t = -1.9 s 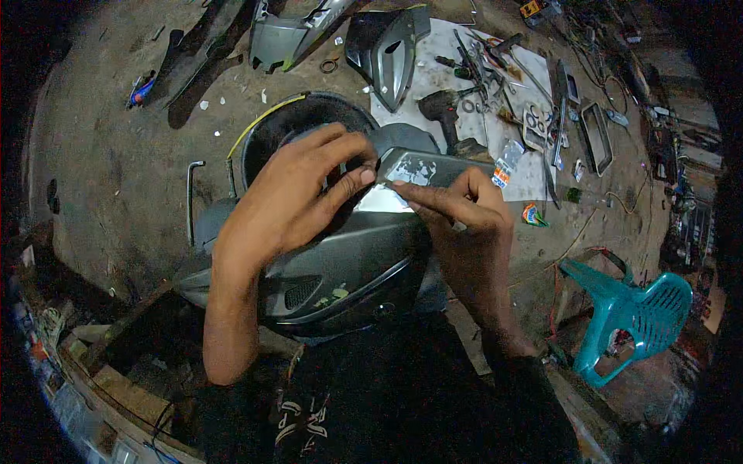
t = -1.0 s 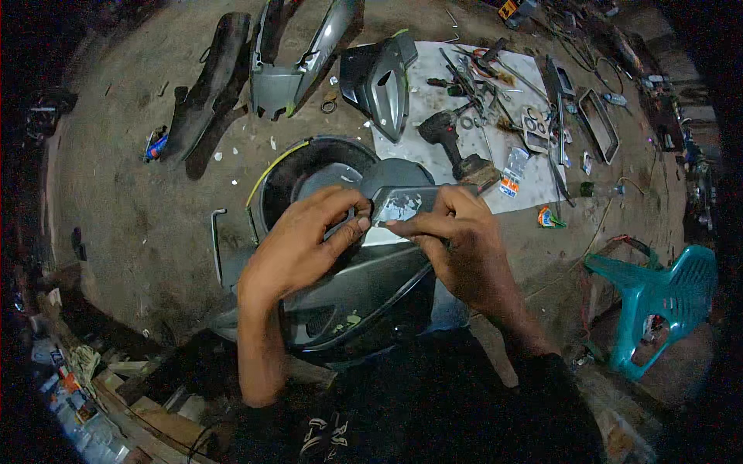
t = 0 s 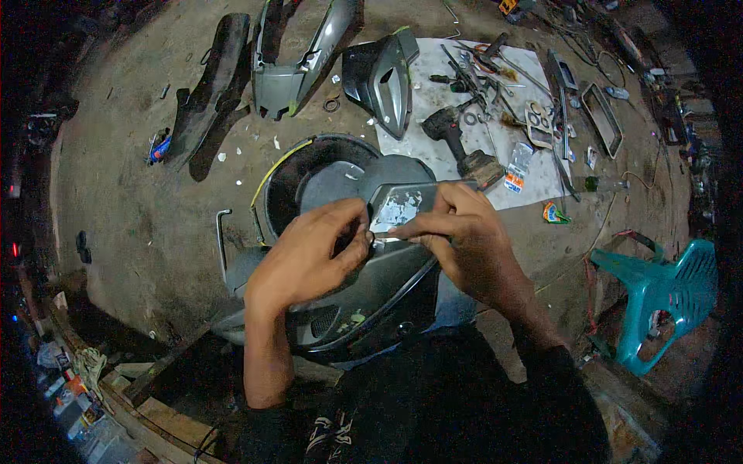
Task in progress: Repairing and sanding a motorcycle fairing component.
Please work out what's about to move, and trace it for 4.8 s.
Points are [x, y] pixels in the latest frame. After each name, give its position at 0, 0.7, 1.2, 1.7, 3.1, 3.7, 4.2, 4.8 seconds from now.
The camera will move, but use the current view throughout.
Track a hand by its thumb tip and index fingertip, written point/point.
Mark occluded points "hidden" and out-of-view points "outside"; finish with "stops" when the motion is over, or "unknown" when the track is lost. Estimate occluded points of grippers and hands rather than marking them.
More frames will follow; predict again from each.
dark grey motorcycle fairing with sticker residue: [356, 284] [361, 284] [361, 286] [360, 286] [359, 289] [361, 296] [360, 296] [370, 301]
thin metal scraper blade: [384, 235] [397, 217] [393, 223] [390, 221] [385, 239] [389, 248] [402, 235] [407, 201]
left hand: [363, 241]/[356, 229] [370, 226]/[371, 206] [366, 234]/[366, 217] [365, 230]/[367, 212] [361, 251]/[356, 236] [365, 259]/[357, 243] [371, 258]/[370, 231] [385, 260]/[382, 244]
right hand: [426, 242]/[405, 236] [435, 230]/[415, 217] [426, 239]/[410, 226] [420, 234]/[402, 220] [422, 251]/[399, 240] [424, 258]/[408, 252] [426, 242]/[411, 225] [424, 218]/[418, 201]

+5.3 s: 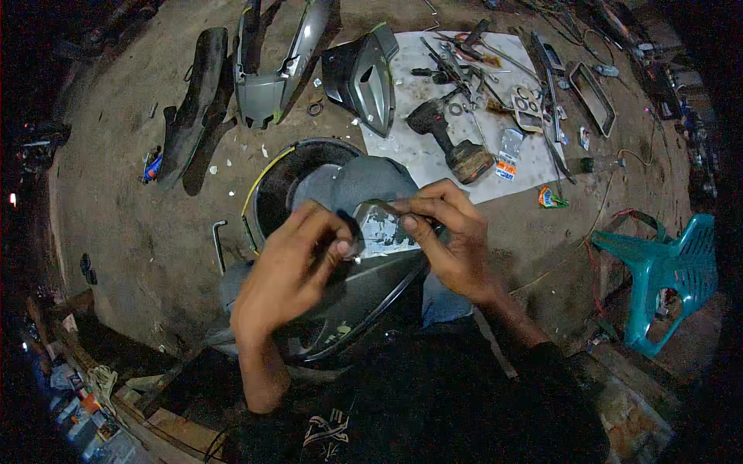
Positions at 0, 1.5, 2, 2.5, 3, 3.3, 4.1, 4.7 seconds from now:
dark grey motorcycle fairing with sticker residue: [346, 296] [354, 300] [352, 299] [353, 302] [356, 304] [357, 305] [352, 302] [368, 315]
thin metal scraper blade: [388, 208] [396, 244] [392, 238] [389, 244] [389, 250] [390, 251] [419, 219] [426, 197]
left hand: [338, 246]/[336, 235] [365, 265]/[374, 247] [361, 257]/[377, 235] [359, 264]/[371, 249] [360, 274]/[370, 260] [358, 276]/[371, 259] [363, 263]/[367, 232] [383, 262]/[388, 241]
right hand: [408, 221]/[400, 208] [434, 254]/[406, 245] [425, 251]/[402, 237] [427, 252]/[398, 243] [426, 255]/[396, 252] [425, 259]/[395, 255] [434, 233]/[425, 212] [439, 212]/[433, 203]

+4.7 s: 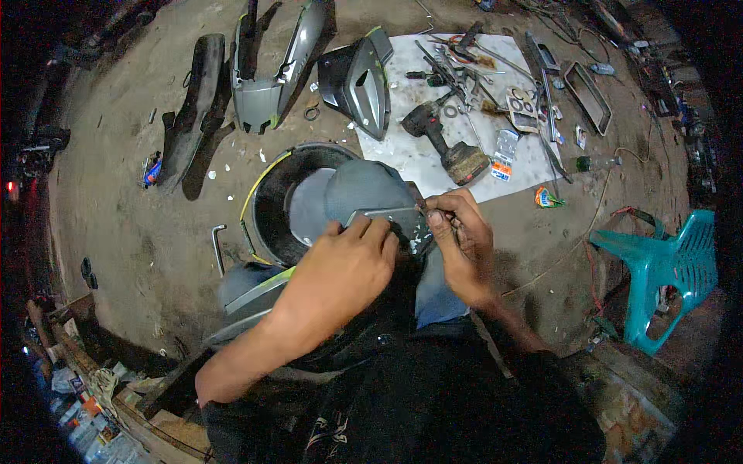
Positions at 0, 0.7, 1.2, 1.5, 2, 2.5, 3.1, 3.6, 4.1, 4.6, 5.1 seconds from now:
dark grey motorcycle fairing with sticker residue: [362, 316] [354, 320] [353, 298] [337, 293] [347, 299] [345, 299] [335, 293] [368, 281] [365, 277] stops
thin metal scraper blade: [418, 200] [413, 198] [416, 197] [430, 195] [426, 198] [423, 195] [424, 202] [420, 242] [403, 235] [402, 243] [394, 251]
left hand: [376, 264]/[381, 243] [368, 269]/[377, 239] [346, 273]/[365, 243] [248, 182]/[225, 135] [339, 269]/[371, 254] [350, 264]/[376, 247] [273, 236]/[268, 218] [385, 295]/[377, 210] [383, 291]/[382, 212] [385, 295]/[388, 235] [384, 288]/[373, 223]
right hand: [430, 213]/[425, 205] [426, 213]/[421, 205] [427, 215]/[423, 206] [436, 211]/[430, 205] [433, 212]/[428, 208] [429, 210]/[425, 205] [428, 211]/[424, 208] [433, 247]/[432, 233] [427, 250]/[410, 233] [425, 257]/[404, 243] [422, 258]/[401, 247]

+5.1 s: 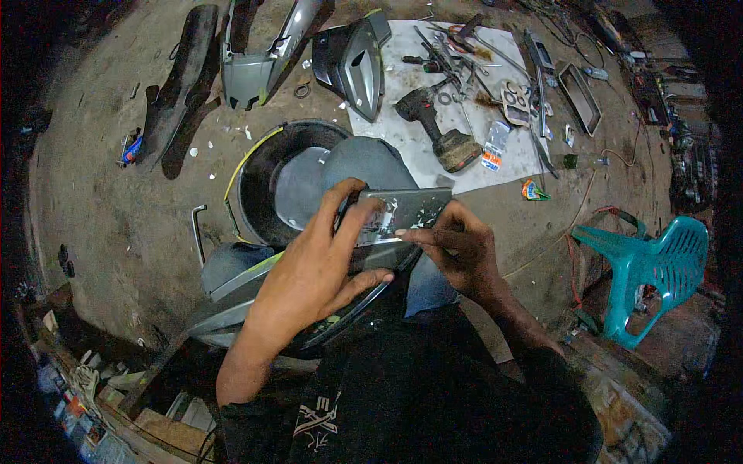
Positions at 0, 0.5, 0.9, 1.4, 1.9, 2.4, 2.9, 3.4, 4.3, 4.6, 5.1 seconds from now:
left hand: [385, 274]/[377, 205] [387, 280]/[371, 195] [384, 273]/[371, 196] [385, 273]/[369, 195] [386, 273]/[372, 192] [385, 272]/[372, 191] [385, 271]/[374, 191] [386, 275]/[380, 206] [388, 273]/[374, 208] [385, 275]/[384, 223] [384, 275]/[379, 234]
right hand: [420, 243]/[402, 231] [419, 241]/[410, 232] [416, 236]/[411, 226] [427, 236]/[409, 227] [421, 236]/[409, 226] [426, 238]/[403, 233] [420, 243]/[399, 233] [425, 239]/[415, 230] [431, 240]/[416, 229] [425, 240]/[426, 234] [424, 247]/[408, 236]

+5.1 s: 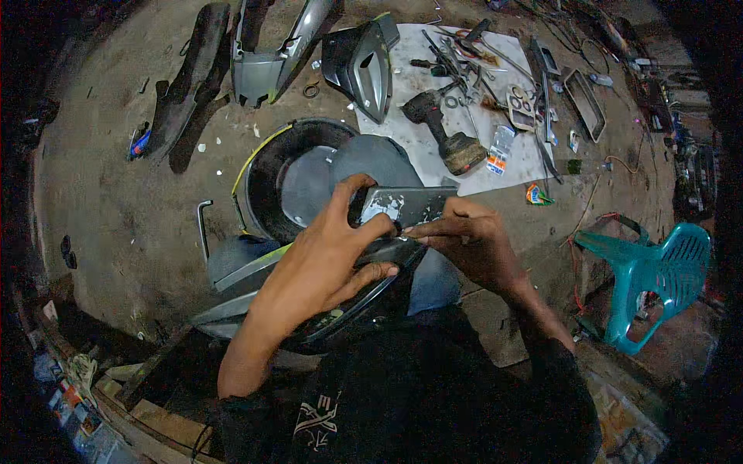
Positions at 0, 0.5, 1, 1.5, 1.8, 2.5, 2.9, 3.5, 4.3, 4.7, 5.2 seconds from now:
dark grey motorcycle fairing with sticker residue: [366, 256] [358, 294] [350, 281] [349, 278] [350, 281] [353, 273] [363, 278] stops
thin metal scraper blade: [403, 234] [418, 215] [377, 195] [374, 180] [377, 181] [353, 187] hidden hidden hidden hidden hidden
left hand: [390, 270]/[386, 228] [397, 263]/[384, 207] [354, 208]/[350, 196] [345, 190]/[335, 180] [344, 191]/[336, 182] [344, 193]/[336, 185] [371, 223]/[367, 207] [361, 222]/[377, 186] [354, 220]/[371, 181] stops
right hand: [429, 244]/[413, 233] [432, 230]/[423, 208] [421, 243]/[419, 220] [413, 243]/[410, 230] [408, 241]/[407, 224] [489, 224]/[494, 216] [465, 223]/[460, 202] [459, 237]/[441, 216] [454, 236]/[437, 219] [452, 236]/[434, 218] [448, 238]/[429, 220]

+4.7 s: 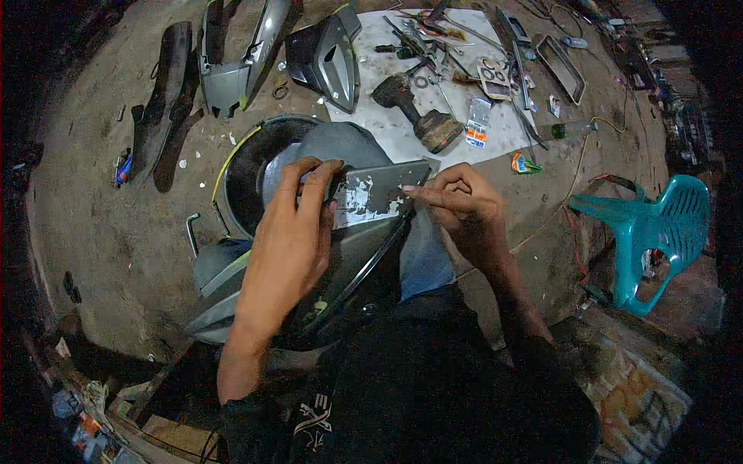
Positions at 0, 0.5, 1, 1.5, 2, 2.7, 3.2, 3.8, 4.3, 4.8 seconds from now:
dark grey motorcycle fairing with sticker residue: [340, 258] [340, 260] [339, 261] [340, 261] [341, 262] [343, 277] stops
left hand: [324, 206]/[334, 163] [325, 207]/[334, 164] [325, 207]/[331, 163] [324, 206]/[333, 163] [327, 208]/[335, 165] [359, 231]/[330, 167] [359, 233]/[324, 166] [355, 235]/[320, 168] [365, 234]/[321, 169] [362, 228]/[320, 166]
right hand: [431, 211]/[407, 194] [426, 214]/[402, 197] [420, 222]/[395, 208] [425, 226]/[399, 211] [420, 231]/[391, 214] [435, 241]/[406, 225] [432, 247]/[399, 228] [430, 257]/[398, 235] [420, 236]/[402, 232] [430, 255]/[395, 227]

